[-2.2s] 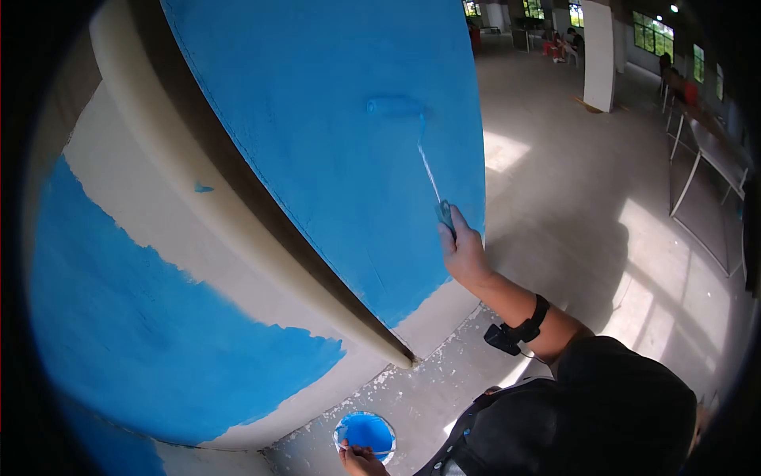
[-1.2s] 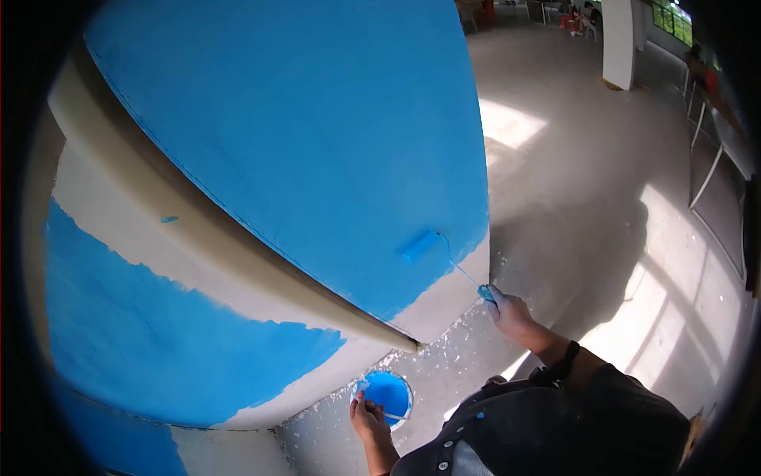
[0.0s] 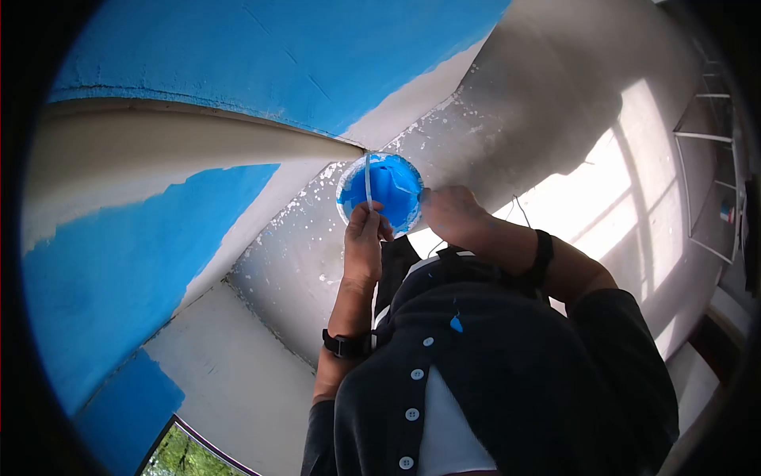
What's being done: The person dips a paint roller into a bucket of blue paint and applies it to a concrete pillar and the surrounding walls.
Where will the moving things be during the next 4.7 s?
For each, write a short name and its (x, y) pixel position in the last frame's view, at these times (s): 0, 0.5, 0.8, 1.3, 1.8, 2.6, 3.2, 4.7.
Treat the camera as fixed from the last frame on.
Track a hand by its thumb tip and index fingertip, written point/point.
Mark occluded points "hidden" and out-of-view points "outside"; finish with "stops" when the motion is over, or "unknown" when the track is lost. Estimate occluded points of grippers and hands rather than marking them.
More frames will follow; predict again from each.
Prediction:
small blue paint roller: (402, 190) (418, 207) (443, 165) (460, 91) (486, 80) (498, 72) (483, 72) (516, 40)
small bucket of blue paint: (380, 195) (389, 175) (398, 165) (395, 164) (395, 165) (403, 166) hidden (406, 169)
left hand: (372, 211)/(380, 207) (373, 179)/(380, 177) (370, 168)/(376, 166) (360, 165)/(366, 163) (365, 167)/(370, 165) (371, 167)/(376, 166) unknown
right hand: (434, 214)/(434, 209) (447, 262)/(449, 239) (466, 230)/(457, 219) (447, 120)/(437, 125) (475, 115)/(458, 113) (486, 104)/(468, 104) (477, 111)/(469, 106) (500, 95)/(501, 84)

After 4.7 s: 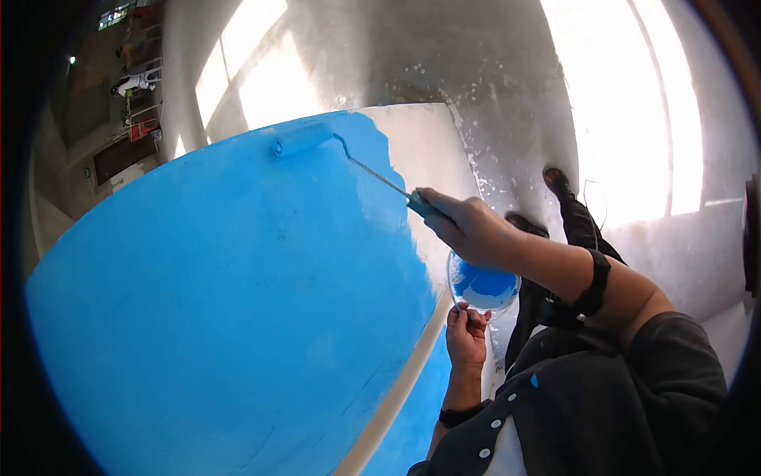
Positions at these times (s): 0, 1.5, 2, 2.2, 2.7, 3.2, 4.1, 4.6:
small blue paint roller: (356, 163) (265, 174) (250, 191) (262, 215) (228, 182) (240, 212) (45, 272) (58, 276)
small bucket of blue paint: (484, 280) (481, 297) (483, 254) (490, 261) (486, 298) (482, 300) (484, 295) (480, 288)
right hand: (428, 216)/(417, 192) (372, 251)/(357, 209) (365, 280)/(350, 230) (372, 288)/(355, 239) (348, 264)/(333, 213) (358, 290)/(343, 237) (151, 327)/(122, 258) (150, 321)/(133, 250)

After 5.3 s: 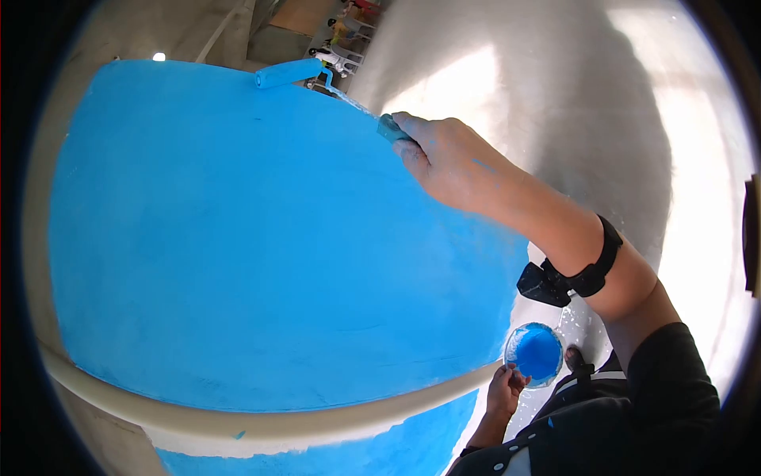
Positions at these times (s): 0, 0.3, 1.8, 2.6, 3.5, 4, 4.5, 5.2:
small blue paint roller: (335, 93) (336, 113) (552, 344) (558, 358) (493, 349) (503, 328) (506, 342) (504, 358)
small bucket of blue paint: (534, 355) (534, 357) (537, 348) (538, 349) (502, 403) stops
left hand: (509, 369)/(514, 366) (511, 367)/(515, 364) (521, 363)/(525, 360) (521, 361)/(524, 358) (481, 413)/(484, 411) (476, 418)/(478, 417) stops
right hand: (411, 156)/(410, 132) (419, 184)/(415, 151) (574, 379)/(569, 355) (592, 389)/(582, 366) (501, 379)/(498, 378) (512, 370)/(515, 358) (517, 380)/(520, 368) (515, 399)/(518, 388)

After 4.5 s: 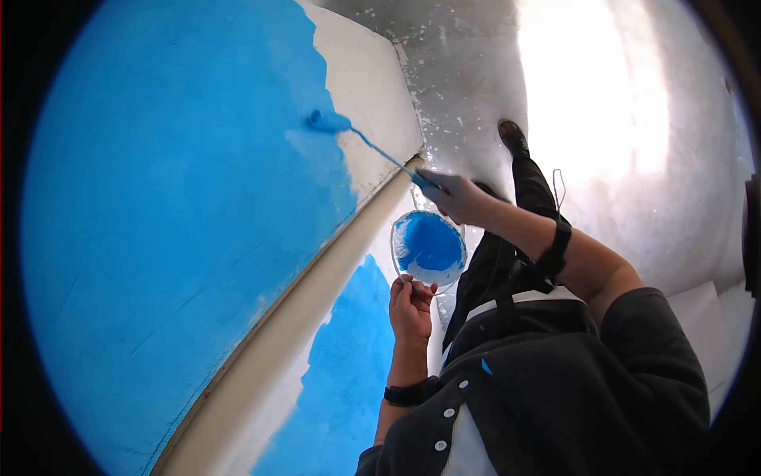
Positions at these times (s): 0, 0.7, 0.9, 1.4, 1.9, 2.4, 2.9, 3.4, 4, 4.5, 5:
small blue paint roller: (371, 145) (383, 170) (383, 193) (366, 170) (331, 54) (374, 219) (336, 269) (335, 256) (260, 258) (230, 305) (283, 279)
small bucket of blue paint: (428, 249) (425, 250) (426, 251) (429, 251) (428, 250) (424, 252) (419, 275) (439, 308) (440, 341) (456, 352) (489, 340)
left hand: (407, 284)/(408, 278) (407, 284)/(408, 279) (407, 284)/(408, 279) (408, 283)/(409, 278) (409, 284)/(410, 279) (407, 283)/(409, 279) (407, 302)/(409, 297) (422, 339)/(423, 334) (431, 362)/(429, 356) (449, 371)/(447, 368) (488, 361)/(486, 358)
right hand: (425, 192)/(418, 175) (443, 222)/(433, 205) (446, 231)/(434, 211) (429, 211)/(418, 185) (374, 93)/(368, 88) (456, 271)/(442, 241) (456, 313)/(428, 277) (453, 269)/(424, 246) (435, 262)/(391, 258) (434, 265)/(367, 284) (426, 274)/(440, 267)

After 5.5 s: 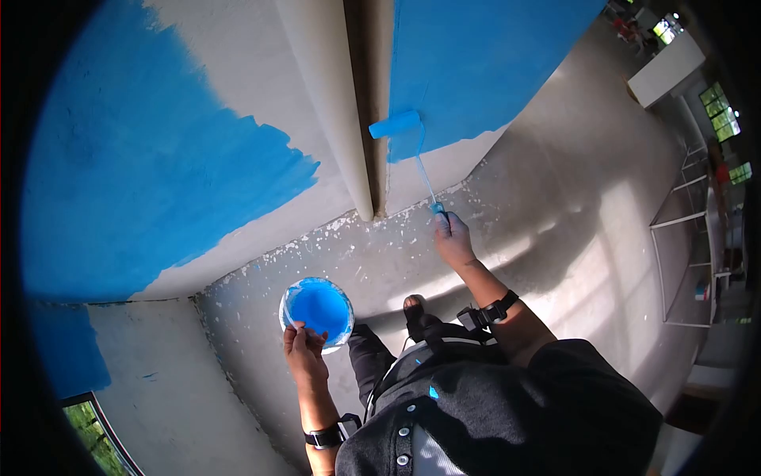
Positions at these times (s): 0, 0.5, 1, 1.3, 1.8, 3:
small blue paint roller: (419, 157) (419, 146) (411, 173) (411, 175) (412, 191) (418, 178)

